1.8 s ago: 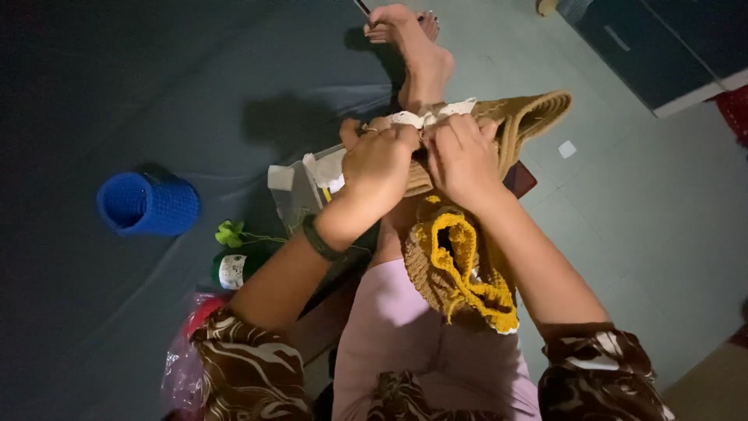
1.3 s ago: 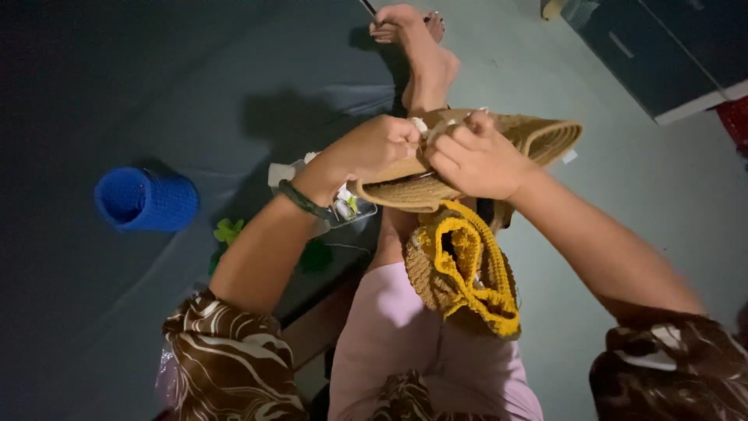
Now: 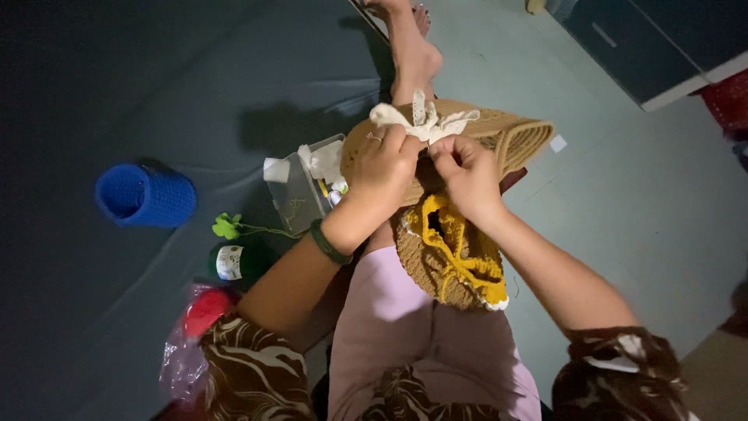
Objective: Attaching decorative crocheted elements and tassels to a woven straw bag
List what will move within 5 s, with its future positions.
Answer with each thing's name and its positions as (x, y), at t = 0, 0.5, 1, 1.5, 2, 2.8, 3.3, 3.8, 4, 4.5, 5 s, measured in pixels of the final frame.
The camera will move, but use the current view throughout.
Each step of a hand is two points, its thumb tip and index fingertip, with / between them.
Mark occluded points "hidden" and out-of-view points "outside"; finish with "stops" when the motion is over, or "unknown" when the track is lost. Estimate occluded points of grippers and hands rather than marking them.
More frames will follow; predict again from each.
tan woven bag: (450, 143) (450, 144) (454, 153) (453, 160) (450, 150) (450, 147) (443, 147) (442, 146) (442, 148) (445, 150) (443, 163)
white lace bow charm: (424, 124) (421, 119) (427, 126) (428, 135) (419, 123) (418, 114) (425, 107) (422, 105) (423, 106) (407, 114) (419, 140)
left hand: (417, 140)/(411, 145) (412, 139)/(403, 143) (414, 159)/(408, 159) (406, 170)/(408, 159) (410, 150)/(407, 147) (406, 138)/(411, 133) (409, 135)/(415, 132) (403, 131)/(406, 124) (405, 131)/(406, 124) (406, 134)/(408, 128) (404, 153)/(408, 152)
right hand: (437, 152)/(431, 156) (436, 141)/(433, 145) (426, 151)/(430, 152) (414, 175)/(424, 170) (403, 174)/(420, 163) (423, 159)/(432, 142) (442, 124)/(443, 126) (423, 135)/(423, 129) (414, 139)/(419, 124) (423, 134)/(410, 88) (419, 147)/(400, 128)

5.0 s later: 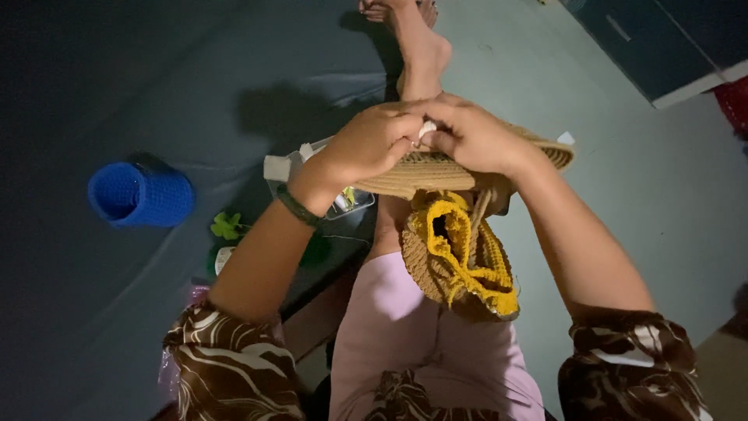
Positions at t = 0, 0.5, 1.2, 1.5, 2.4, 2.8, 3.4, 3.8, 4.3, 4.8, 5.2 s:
tan woven bag: (450, 154) (451, 152) (437, 156) (447, 159) (443, 152) (441, 154) (439, 202) (431, 201) (437, 194) (434, 189) (432, 189)
white lace bow charm: (425, 130) (426, 148) (440, 188) (443, 200) (448, 182) (449, 175) (416, 184) (417, 191) (409, 173) stops
left hand: (410, 143)/(414, 143) (422, 189)/(437, 184) (422, 225)/(421, 216) (413, 237)/(421, 219) (430, 215)/(459, 221) (431, 211)/(437, 207) (391, 230)/(389, 224) (394, 215)/(396, 215) (398, 200)/(402, 199) (394, 204)/(401, 203) (385, 203)/(398, 205)
right hand: (426, 137)/(406, 117) (436, 197)/(434, 171) (440, 221)/(455, 217) (444, 227)/(459, 223) (469, 176)/(468, 167) (461, 160)/(459, 153) (418, 161)/(418, 157) (417, 170)/(416, 166) (419, 204)/(416, 184) (407, 209)/(418, 181) (403, 207)/(412, 181)

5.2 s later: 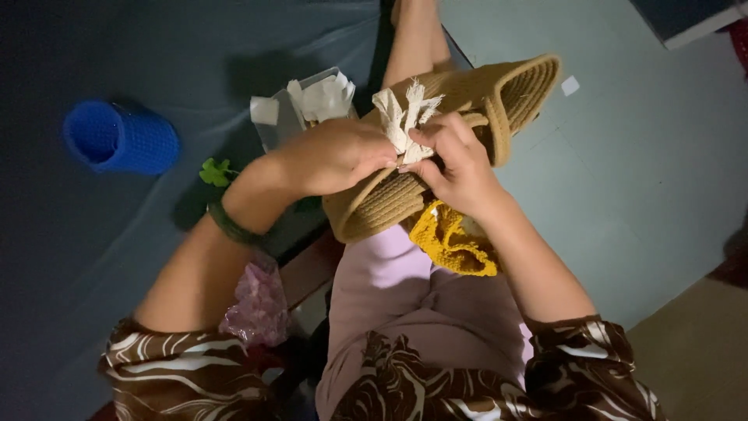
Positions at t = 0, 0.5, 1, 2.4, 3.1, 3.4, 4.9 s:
tan woven bag: (435, 143) (437, 141) (438, 143) (449, 142) (445, 148) (446, 154) (431, 141)
white lace bow charm: (407, 123) (406, 123) (405, 123) (423, 112) (424, 125) (414, 126) (412, 122)
left hand: (381, 157)/(396, 160) (390, 153)/(370, 166) (386, 153)/(360, 170) (406, 153)/(405, 149) (404, 156)/(400, 162) (405, 161)/(402, 168) (374, 120)/(382, 114)
right hand: (402, 161)/(412, 132) (402, 160)/(412, 135) (401, 158)/(410, 136) (422, 157)/(437, 139) (427, 170)/(438, 151) (422, 172)/(431, 149) (392, 130)/(399, 109)

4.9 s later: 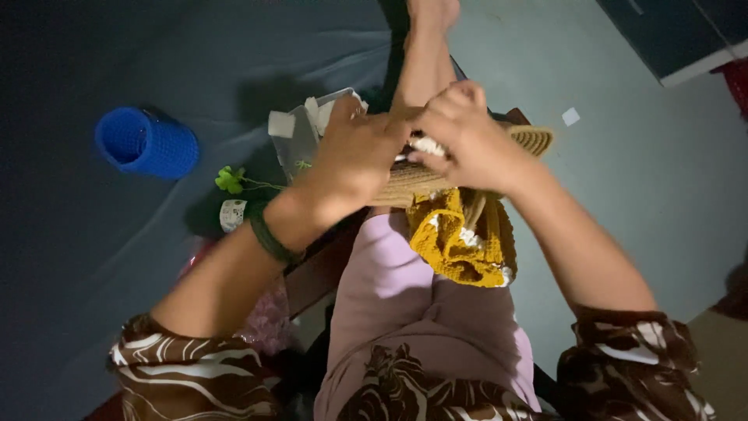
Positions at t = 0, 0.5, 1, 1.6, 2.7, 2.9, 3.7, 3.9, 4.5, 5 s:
tan woven bag: (444, 164) (429, 143) (424, 155) (437, 173) (438, 183) (441, 175) (440, 174) (443, 171) stops
white lace bow charm: (427, 145) (425, 93) (428, 111) (436, 151) (424, 140) (420, 140) (438, 134) (417, 142) (405, 131) (415, 136)
left hand: (390, 142)/(398, 137) (375, 102)/(394, 89) (376, 120)/(394, 127) (400, 155)/(407, 155) (405, 188)/(401, 180) (404, 185)/(401, 170) (408, 189)/(412, 185) (394, 184)/(402, 179) (413, 175)/(413, 161) (407, 155)/(407, 155)
right hand: (407, 152)/(414, 132) (426, 99)/(402, 91) (429, 119)/(405, 115) (432, 161)/(411, 149) (470, 170)/(485, 119) (464, 171)/(462, 141) (428, 142)/(432, 146) (443, 132)/(449, 119) (424, 158)/(432, 144) (433, 147)/(437, 128)

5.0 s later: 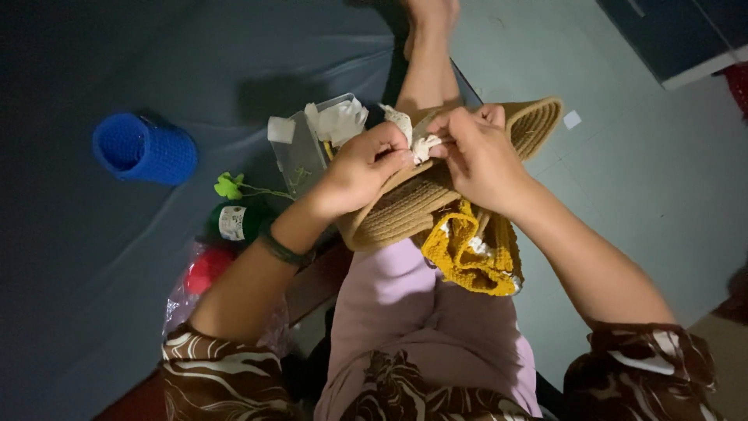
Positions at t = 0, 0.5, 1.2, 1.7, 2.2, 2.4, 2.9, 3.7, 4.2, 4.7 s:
tan woven bag: (446, 171) (443, 171) (445, 171) (445, 163) (427, 149) (396, 141) (194, 228) (352, 245) (435, 183) (444, 169)
white lace bow charm: (414, 138) (412, 133) (410, 143) (427, 147) (401, 114) (350, 85) (60, 234) (300, 232) (425, 194) (456, 165)
yellow and brown crocheted pouch: (473, 249) (473, 249) (473, 249) (473, 249) (473, 249) (453, 224) (464, 105) (327, 127) stops
left hand: (406, 158)/(406, 157) (402, 152)/(399, 155) (406, 187)/(409, 154) (403, 197)/(423, 176) (368, 143)/(368, 133) (327, 132)/(325, 128) (80, 307)/(58, 292) (306, 271)/(300, 270) (446, 225)/(434, 235) (498, 229)/(517, 192)
right hand: (432, 149)/(435, 130) (432, 145)/(424, 133) (432, 156)/(430, 146) (435, 199)/(421, 175) (475, 234)/(506, 143) (461, 303)/(471, 235) (495, 152)/(492, 119) (437, 151)/(452, 125) (476, 245)/(465, 232) (515, 214)/(509, 214)

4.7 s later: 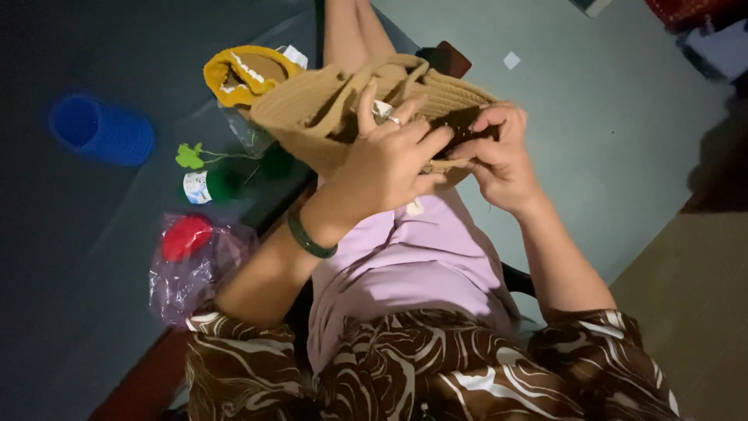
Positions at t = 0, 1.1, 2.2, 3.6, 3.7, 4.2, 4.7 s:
tan woven bag: (380, 123) (382, 144) (383, 151) stops
white lace bow charm: (386, 115) (398, 165) (413, 172) (399, 166) (399, 167) (412, 168) (411, 166)
left hand: (440, 176)/(449, 133) (426, 149)/(415, 160) (428, 156)/(422, 155) (412, 155)/(417, 148) (415, 156)/(419, 145) (425, 160)/(429, 146) (426, 162)/(426, 148)
right hand: (461, 160)/(453, 160) (411, 164)/(426, 156) (440, 161)/(439, 158) (432, 155)/(438, 162) (433, 152)/(430, 157) (433, 160)/(431, 163) (431, 166)/(430, 168)

